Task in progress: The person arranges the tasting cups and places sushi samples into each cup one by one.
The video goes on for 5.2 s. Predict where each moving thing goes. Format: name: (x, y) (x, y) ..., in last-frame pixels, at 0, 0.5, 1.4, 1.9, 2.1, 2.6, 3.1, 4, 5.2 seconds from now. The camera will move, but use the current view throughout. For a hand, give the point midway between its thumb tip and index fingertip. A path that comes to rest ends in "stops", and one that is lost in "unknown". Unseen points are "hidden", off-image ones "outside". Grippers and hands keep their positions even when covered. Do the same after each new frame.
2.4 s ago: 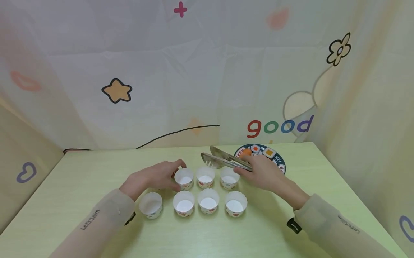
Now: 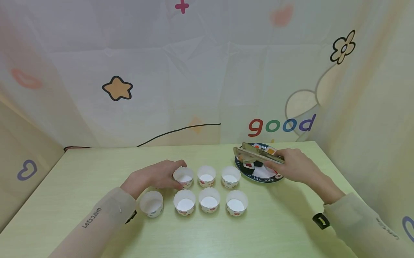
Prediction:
metal tongs: (259, 154) (264, 156) (274, 151) (283, 151) (283, 151) (283, 149) (282, 149) (285, 146) (271, 147)
square sushi roll with yellow center: (271, 151) (271, 151) (271, 151) (271, 151) (271, 151) (271, 151) (271, 152) (271, 149) (254, 151)
right hand: (265, 161) (271, 162) (281, 158) (289, 158) (289, 158) (288, 157) (287, 161) (290, 157) (278, 157)

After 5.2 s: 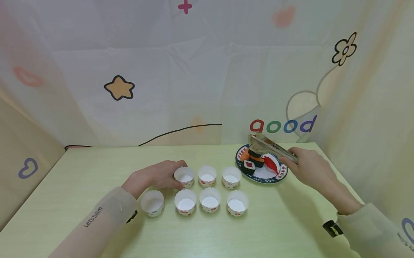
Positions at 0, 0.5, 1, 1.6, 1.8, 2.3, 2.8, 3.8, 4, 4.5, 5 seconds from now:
metal tongs: (272, 148) (264, 149) (252, 151) (238, 155) (234, 156) (225, 159) (219, 161) (206, 165) (206, 165) (204, 165) (201, 165)
square sushi roll with yellow center: (256, 152) (246, 153) (234, 156) (221, 161) (217, 162) (209, 165) (203, 168) (192, 172) (192, 172) (190, 172) (187, 173)
right hand: (279, 158) (272, 159) (262, 161) (251, 164) (246, 163) (238, 166) (232, 170) (221, 171) (220, 171) (219, 172) (217, 173)

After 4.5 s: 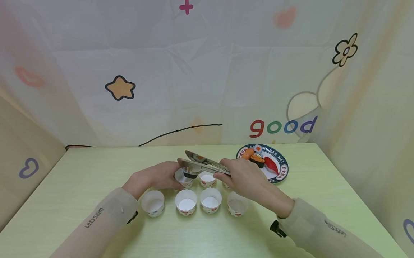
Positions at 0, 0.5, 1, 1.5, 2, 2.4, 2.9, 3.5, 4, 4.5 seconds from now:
metal tongs: (204, 165) (201, 165) (199, 166) (199, 166) (199, 166) (200, 166) (205, 166) (213, 166) (218, 166) (222, 164)
square sushi roll with yellow center: (191, 172) (188, 173) stops
right hand: (219, 172) (217, 173) (214, 174) (213, 175) (214, 175) (215, 174) (219, 175) (227, 174) (230, 173) (233, 172)

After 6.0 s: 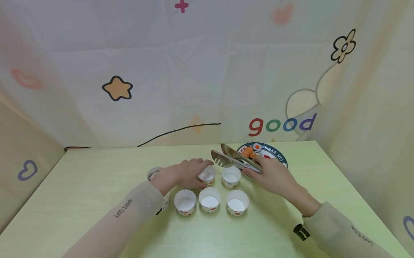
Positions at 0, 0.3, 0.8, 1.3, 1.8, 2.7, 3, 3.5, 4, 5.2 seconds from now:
metal tongs: (237, 159) (238, 159) (241, 157) (244, 157) (247, 157) (253, 154) (258, 154) (261, 151) (266, 152) (270, 157)
right hand: (247, 167) (249, 166) (251, 163) (253, 164) (255, 165) (262, 163) (266, 162) (269, 162) (274, 162) (277, 166)

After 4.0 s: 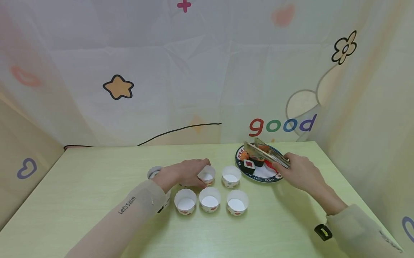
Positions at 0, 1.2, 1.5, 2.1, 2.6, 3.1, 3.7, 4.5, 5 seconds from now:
metal tongs: (267, 153) (270, 157) (270, 157) (272, 158) (272, 156) (272, 155) (269, 154) (258, 155) (248, 158)
seaweed-wrapped sushi with orange roe topping: (257, 160) (257, 158) (257, 158) (257, 159) (256, 159) (255, 157) (253, 156) (239, 157) (230, 160)
right hand: (274, 162) (277, 166) (276, 168) (277, 168) (278, 166) (277, 165) (276, 164) (266, 165) (259, 167)

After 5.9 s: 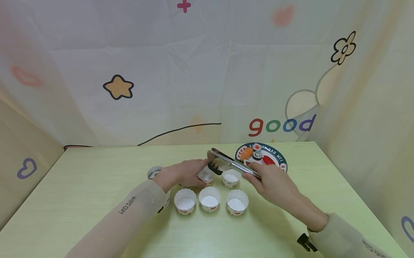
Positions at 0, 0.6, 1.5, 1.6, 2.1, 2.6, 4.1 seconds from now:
seaweed-wrapped sushi with orange roe topping: (215, 167) (210, 170) (210, 169) (210, 169) (210, 171) (210, 176) (210, 176)
left hand: (211, 171) (211, 174) (210, 174) (211, 173) (210, 174) (210, 175) (195, 171)

